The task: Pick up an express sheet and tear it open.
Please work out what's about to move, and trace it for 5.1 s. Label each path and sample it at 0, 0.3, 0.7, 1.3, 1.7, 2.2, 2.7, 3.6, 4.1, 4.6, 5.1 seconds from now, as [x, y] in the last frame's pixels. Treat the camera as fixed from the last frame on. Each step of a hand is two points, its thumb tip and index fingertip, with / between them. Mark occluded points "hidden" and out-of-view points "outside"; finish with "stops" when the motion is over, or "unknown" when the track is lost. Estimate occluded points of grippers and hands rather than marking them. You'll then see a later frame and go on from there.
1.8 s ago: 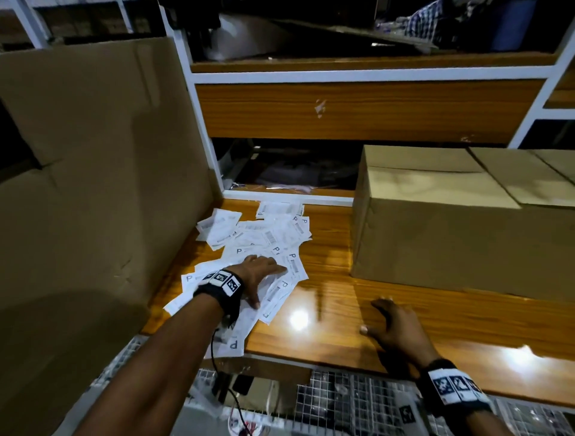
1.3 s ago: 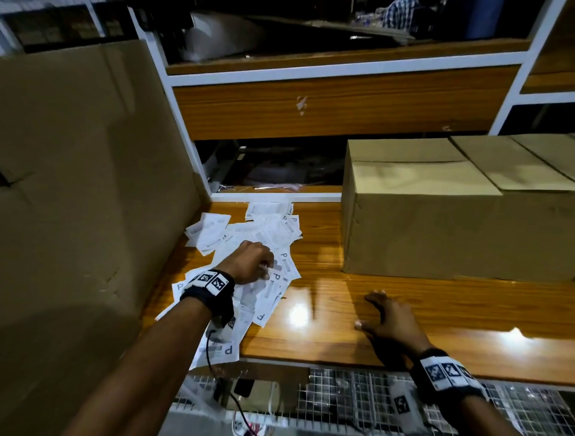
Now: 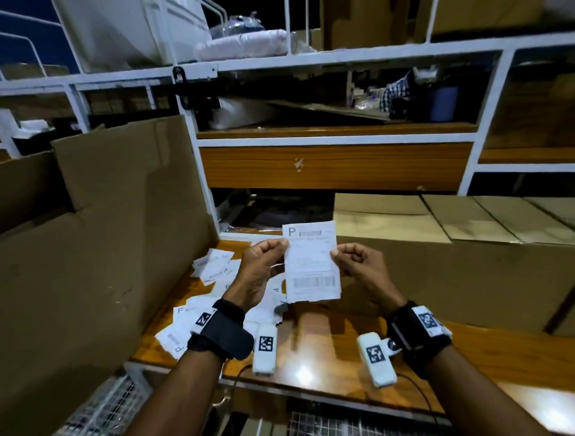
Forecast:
white printed shipping label: [311, 262] [357, 251] [372, 265] [372, 262] [379, 268] [381, 268] [383, 271] [374, 276] [371, 272] [391, 274] [402, 279]
left hand: [286, 243]/[290, 244] [318, 256]/[324, 259] [338, 241]/[342, 242] [354, 237]/[363, 238] [354, 233]/[363, 236] [358, 231]/[349, 224] [356, 231]/[357, 230] [358, 227]/[360, 227] [349, 229]/[345, 218] [368, 245]/[378, 240] [375, 244]/[378, 240]
right hand: [334, 257]/[334, 255] [382, 247]/[379, 246] [395, 251]/[390, 249] [375, 254]/[371, 245] [374, 260]/[375, 247] [397, 244]/[394, 252] [413, 230]/[405, 240] [411, 234]/[403, 245] [403, 234]/[396, 240] [395, 239]/[383, 242] [389, 250]/[383, 247]

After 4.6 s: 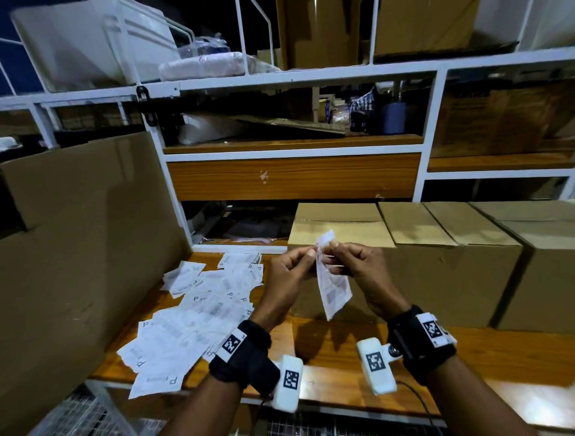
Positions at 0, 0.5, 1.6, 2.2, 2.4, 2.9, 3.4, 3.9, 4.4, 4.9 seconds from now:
white printed shipping label: [332, 279] [341, 283] [338, 273] [339, 276] [334, 278] [329, 282] [326, 293] [317, 293] [328, 286] [334, 292]
left hand: [311, 253]/[320, 247] [316, 252]/[321, 248] [327, 260]/[330, 250] [330, 268]/[327, 256] [316, 258]/[320, 257] [303, 256]/[304, 252] [316, 253]/[317, 249] [316, 253]/[318, 253] [321, 248]/[328, 254] [323, 257]/[324, 254]
right hand: [334, 247]/[326, 249] [329, 257]/[324, 254] [340, 252]/[331, 260] [339, 256]/[331, 266] [345, 250]/[337, 255] [346, 254]/[346, 249] [337, 254]/[332, 261] [339, 253]/[334, 265] [338, 252]/[329, 259] [337, 256]/[329, 261]

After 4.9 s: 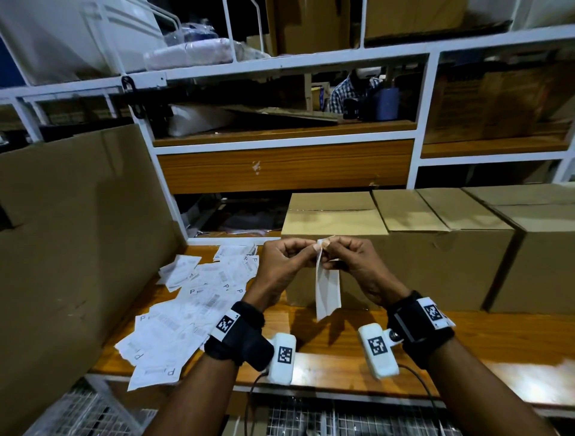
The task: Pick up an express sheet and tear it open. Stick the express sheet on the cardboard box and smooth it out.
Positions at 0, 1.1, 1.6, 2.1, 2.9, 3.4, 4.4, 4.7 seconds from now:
white printed shipping label: [327, 280] [236, 254] [175, 263] [187, 260] [263, 258] [307, 248] [301, 262] [306, 269]
white label backing paper: hidden [306, 263] [261, 307] stops
left hand: [315, 246]/[316, 243] [201, 248]/[208, 245] [151, 262]/[155, 258] [174, 251]/[179, 251] [243, 229]/[247, 230] [263, 217]/[290, 226] [284, 228]/[299, 231] [291, 235]/[299, 242]
right hand: [329, 244]/[321, 250] [338, 251]/[334, 261] [284, 304]/[275, 317] [291, 315]/[285, 324] [280, 246]/[279, 237] [308, 236]/[307, 231] [318, 225]/[320, 224] [321, 233]/[322, 236]

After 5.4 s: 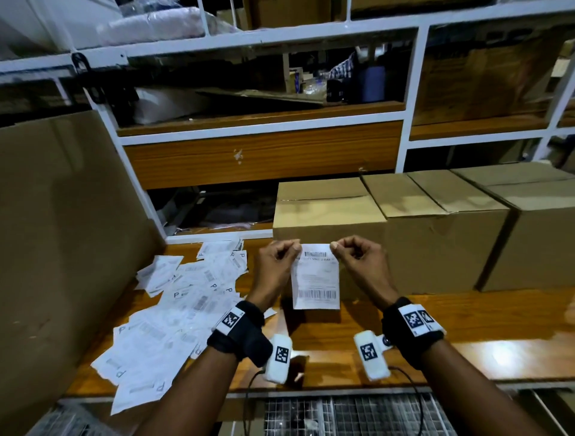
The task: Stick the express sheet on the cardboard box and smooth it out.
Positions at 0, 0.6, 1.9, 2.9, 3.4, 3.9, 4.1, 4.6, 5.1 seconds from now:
white printed shipping label: [315, 276] [334, 276] [331, 262] [329, 256] [330, 257] [329, 257] [330, 257] [328, 256] [321, 258]
left hand: [296, 244]/[299, 242] [309, 239]/[307, 246] [307, 235]/[306, 240] [308, 235]/[305, 235] [304, 236]/[295, 223] [311, 232]/[299, 219] [318, 233]/[301, 222] [303, 233]/[301, 221] [300, 233]/[283, 217]
right hand: [335, 246]/[338, 251] [351, 245]/[359, 248] [348, 235]/[353, 240] [347, 235]/[356, 239] [355, 233]/[362, 220] [339, 231]/[356, 221] [350, 228]/[357, 221] [353, 231]/[356, 220] [343, 238]/[353, 220]

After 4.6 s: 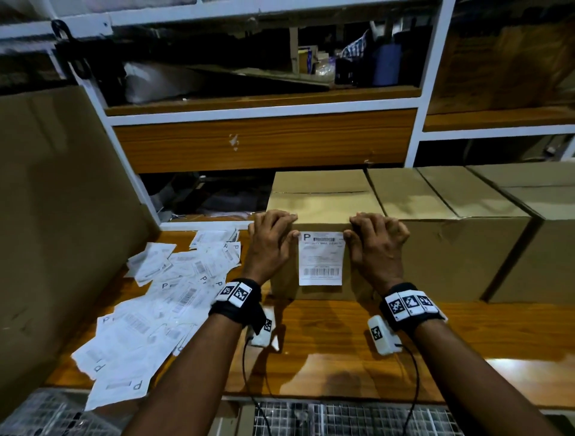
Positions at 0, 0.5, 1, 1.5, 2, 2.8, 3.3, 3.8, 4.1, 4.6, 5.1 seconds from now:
white printed shipping label: [321, 258] [312, 260] [313, 261] [314, 261] [314, 260] [314, 259] [315, 257] [315, 255] [315, 249] [312, 241] [306, 238]
small brown cardboard box: [322, 234] [322, 234] [322, 234] [322, 234] [322, 234] [322, 234] [319, 233] [319, 233] [317, 234] [317, 243] [313, 244]
left hand: [295, 232]/[294, 218] [291, 232]/[274, 213] [283, 229]/[273, 216] [298, 239]/[273, 217] [304, 251]/[273, 218] [290, 252]/[272, 217] [313, 254]/[275, 217] [301, 269]/[264, 214] [305, 261]/[264, 235] [287, 238]/[257, 231] [295, 250]/[245, 227]
right hand: [350, 232]/[354, 221] [338, 240]/[351, 220] [330, 241]/[354, 222] [329, 265]/[364, 219] [337, 274]/[365, 218] [315, 258]/[363, 220] [327, 293]/[367, 237] [334, 275]/[373, 248] [336, 262]/[373, 245] [325, 247]/[378, 238] [323, 283]/[380, 231]

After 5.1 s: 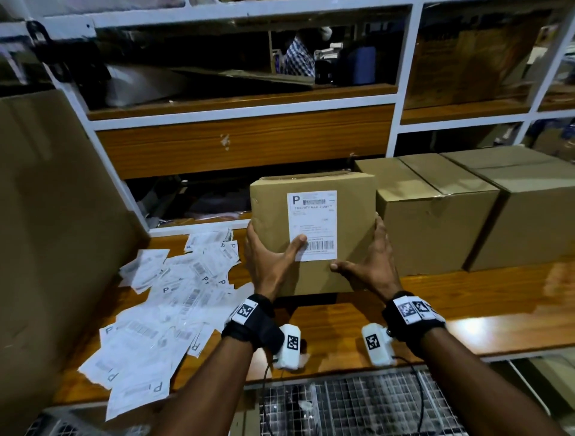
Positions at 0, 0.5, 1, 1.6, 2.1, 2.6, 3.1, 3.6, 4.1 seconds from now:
white printed shipping label: [313, 226] [315, 225] [323, 218] [315, 214] [321, 211] [316, 212] [315, 211] [313, 213] [312, 216]
small brown cardboard box: [314, 234] [316, 234] [326, 231] [318, 229] [324, 226] [319, 225] [319, 224] [317, 227] [316, 229]
left hand: [305, 236]/[252, 221] [319, 259]/[248, 221] [300, 255]/[255, 215] [300, 243]/[256, 216] [281, 217]/[265, 208] [317, 228]/[257, 216] [295, 224]/[260, 215] [298, 226]/[253, 213] [300, 228]/[252, 217]
right hand: [332, 266]/[379, 214] [336, 266]/[381, 210] [327, 245]/[395, 204] [342, 237]/[381, 202] [316, 226]/[387, 198] [342, 212]/[377, 204] [343, 210]/[377, 202] [341, 212]/[374, 204] [339, 213]/[372, 207]

